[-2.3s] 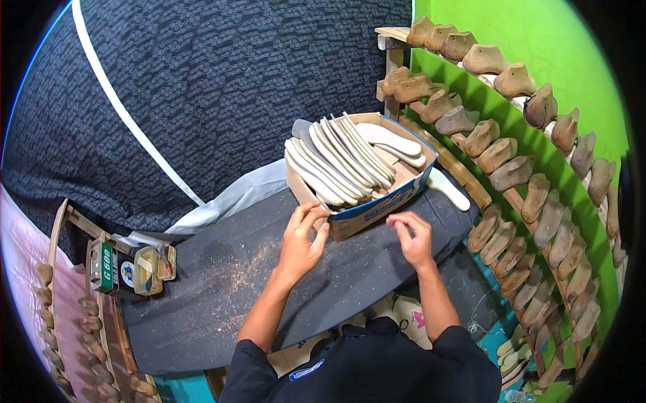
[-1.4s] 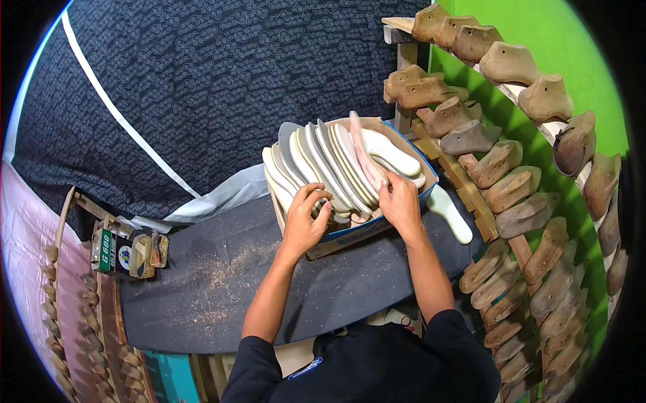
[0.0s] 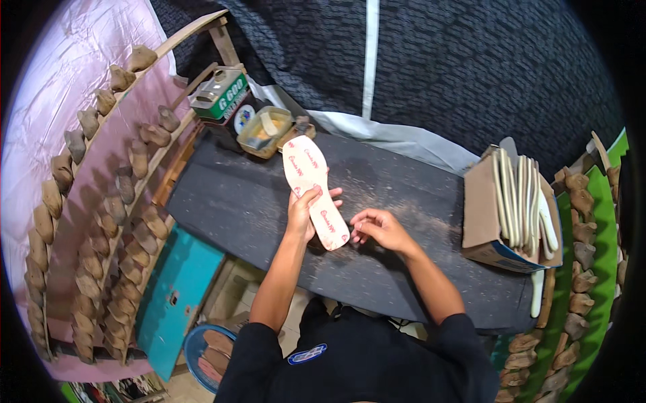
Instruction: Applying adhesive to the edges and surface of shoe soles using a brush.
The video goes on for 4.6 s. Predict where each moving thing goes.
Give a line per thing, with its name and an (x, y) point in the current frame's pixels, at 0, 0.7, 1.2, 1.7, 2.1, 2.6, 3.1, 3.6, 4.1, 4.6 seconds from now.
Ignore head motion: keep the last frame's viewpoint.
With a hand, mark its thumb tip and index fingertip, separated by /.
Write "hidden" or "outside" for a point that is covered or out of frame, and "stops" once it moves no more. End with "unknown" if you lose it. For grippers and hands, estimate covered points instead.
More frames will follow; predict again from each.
pink sole with red lettering: (315, 193) (251, 197) (254, 189) (257, 187) (257, 188) (255, 181) (259, 180) (254, 177) (251, 171) (246, 160)
glue brush: (304, 129) (302, 130) (315, 127) (309, 134) (309, 131) (290, 134) (262, 140) (239, 168) (240, 198) (258, 223)
left hand: (319, 188)/(318, 169) (253, 190)/(265, 181) (255, 181)/(268, 174) (257, 179)/(272, 172) (255, 177)/(273, 173) (240, 165)/(273, 161) (247, 165)/(277, 165) (239, 162)/(265, 156) (231, 154)/(261, 145) (217, 146)/(252, 133)
right hand: (358, 225)/(354, 219) (317, 150)/(304, 141) (320, 131)/(321, 127) (313, 139)/(313, 134) (317, 136)/(315, 129) (308, 134)/(304, 129) (274, 150)/(273, 142) (250, 180)/(248, 171) (254, 210)/(248, 201) (272, 232)/(269, 225)

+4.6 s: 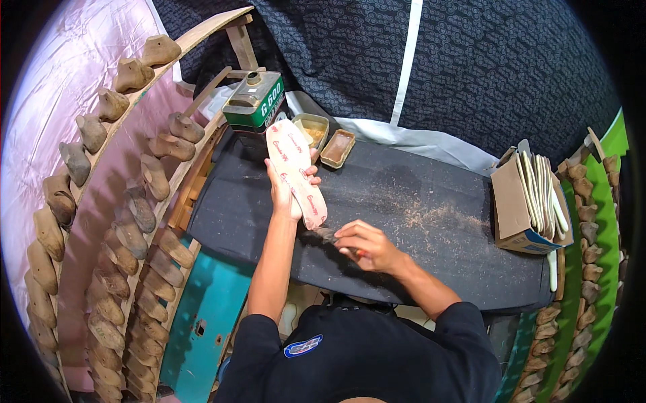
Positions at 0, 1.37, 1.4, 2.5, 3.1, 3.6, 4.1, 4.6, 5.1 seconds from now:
pink sole with red lettering: (296, 173) (322, 184) (320, 184) (345, 183) (329, 179) (321, 178) (324, 187) (321, 192) (332, 196)
glue brush: (343, 243) (364, 232) (365, 238) (380, 213) (374, 227) (365, 230) (390, 192) (349, 201) (373, 159)
left hand: (263, 159)/(299, 144) (295, 165)/(331, 155) (290, 164)/(327, 152) (317, 161)/(355, 155) (303, 159)/(339, 148) (289, 162)/(325, 148) (295, 171)/(335, 162) (297, 174)/(333, 169) (307, 178)/(340, 180)
right hand: (344, 249)/(342, 243) (364, 228)/(362, 230) (361, 233)/(359, 235) (382, 209)/(381, 210) (374, 221)/(375, 222) (364, 226)/(367, 227) (391, 190)/(392, 186) (346, 201)/(349, 195) (372, 161)/(372, 156)

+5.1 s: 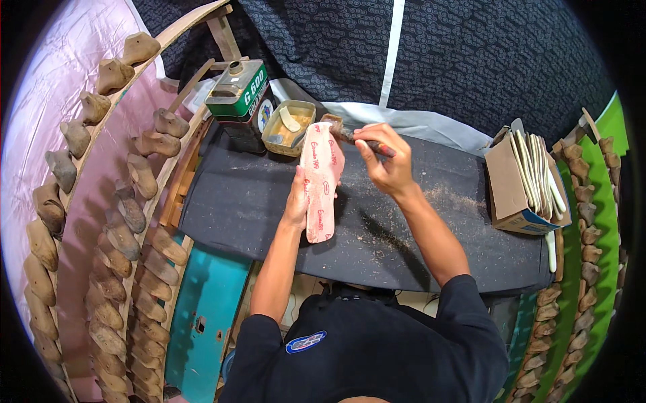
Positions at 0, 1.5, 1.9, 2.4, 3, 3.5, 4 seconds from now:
pink sole with red lettering: (321, 182) (308, 194) (301, 200) (313, 201) (317, 185) (311, 175) (304, 173)
glue brush: (361, 141) (363, 145) (352, 169) (359, 170) (354, 179) (347, 190) (339, 205)
left hand: (295, 166)/(328, 166) (286, 179)/(322, 173) (284, 183)/(317, 177) (296, 184)/(325, 176) (298, 167)/(324, 156) (286, 157)/(318, 146) (276, 157)/(307, 146)
right hand: (360, 143)/(359, 139) (360, 146)/(358, 143) (350, 168)/(351, 164) (352, 175)/(352, 171) (353, 179)/(354, 176) (343, 189)/(346, 186) (337, 202)/(338, 200)

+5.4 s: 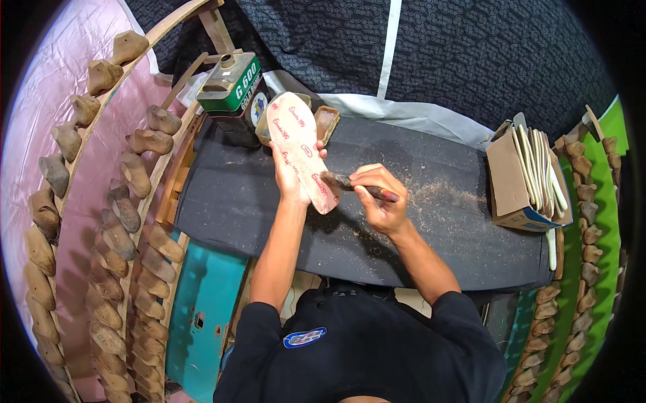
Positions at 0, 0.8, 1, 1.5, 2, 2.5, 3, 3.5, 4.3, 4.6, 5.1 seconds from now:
pink sole with red lettering: (302, 153) (278, 156) (275, 154) (267, 160) (283, 174) (286, 193) (273, 291) (303, 365) (280, 397) (270, 395) (261, 391)
glue brush: (359, 187) (345, 188) (341, 182) (357, 136) (331, 119) (326, 122) stops
left hand: (265, 143)/(301, 130) (246, 151)/(279, 133) (244, 152)/(276, 132) (237, 160)/(268, 143) (264, 168)/(295, 157) (267, 182)/(294, 167) (251, 276)/(264, 254) (303, 352)/(284, 345) (290, 386)/(277, 381) (283, 388)/(274, 382) (276, 384)/(269, 380)
right hand: (356, 188)/(358, 185) (342, 185)/(342, 183) (339, 181)/(339, 179) (355, 135)/(353, 131) (331, 129)/(327, 119) (322, 148)/(324, 130) (284, 278)/(275, 247) (306, 349)/(286, 331) (293, 381)/(275, 370) (282, 383)/(270, 372) (275, 381)/(264, 372)

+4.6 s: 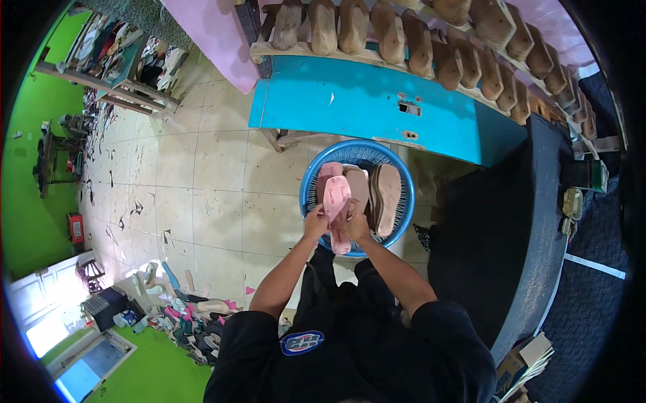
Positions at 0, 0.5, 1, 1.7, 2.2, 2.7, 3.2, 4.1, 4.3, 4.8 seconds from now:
pink sole with red lettering: (338, 214) (329, 196) (329, 193) (326, 193) (341, 201) hidden hidden hidden hidden hidden
left hand: (329, 218)/(328, 204) (323, 205)/(320, 193) (326, 209)/(321, 194) (324, 210)/(321, 193) (393, 216)/(398, 206) (507, 319)/(513, 316) (520, 361)/(522, 362) (523, 374)/(523, 377) stops
right hand: (341, 217)/(351, 199) (332, 204)/(343, 189) (332, 213)/(341, 194) (342, 228)/(347, 226) (441, 264)/(440, 260) (473, 385)/(476, 383) (472, 399)/(474, 398) (502, 394)/(500, 396) (499, 391)/(497, 394) (505, 395)/(503, 399)

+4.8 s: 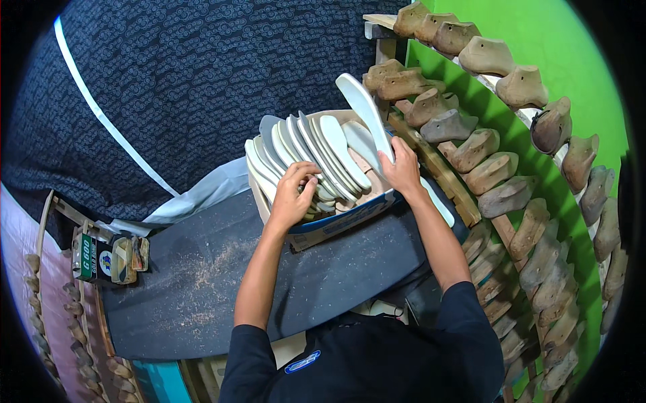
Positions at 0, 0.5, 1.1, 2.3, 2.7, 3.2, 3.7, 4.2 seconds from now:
glue brush: (139, 253) (139, 253) (139, 253) (142, 245) (129, 242) (140, 250) (134, 237) (126, 256)
white sole with tan face: (368, 116) (290, 167) (194, 260) (144, 308) (143, 307) (145, 306) (145, 302) (149, 301)
left hand: (314, 179)/(319, 172) (285, 185)/(267, 159) (188, 259)/(183, 243) (126, 308)/(139, 290) (126, 305)/(138, 289) (127, 304)/(141, 288) (126, 300)/(141, 284) (131, 298)/(144, 282)
right hand: (382, 153)/(390, 149) (336, 199)/(338, 188) (237, 287)/(225, 274) (164, 250)/(150, 252) (141, 241)/(135, 240) (147, 248)/(143, 244) (139, 230)/(139, 227) (133, 250)/(131, 249)

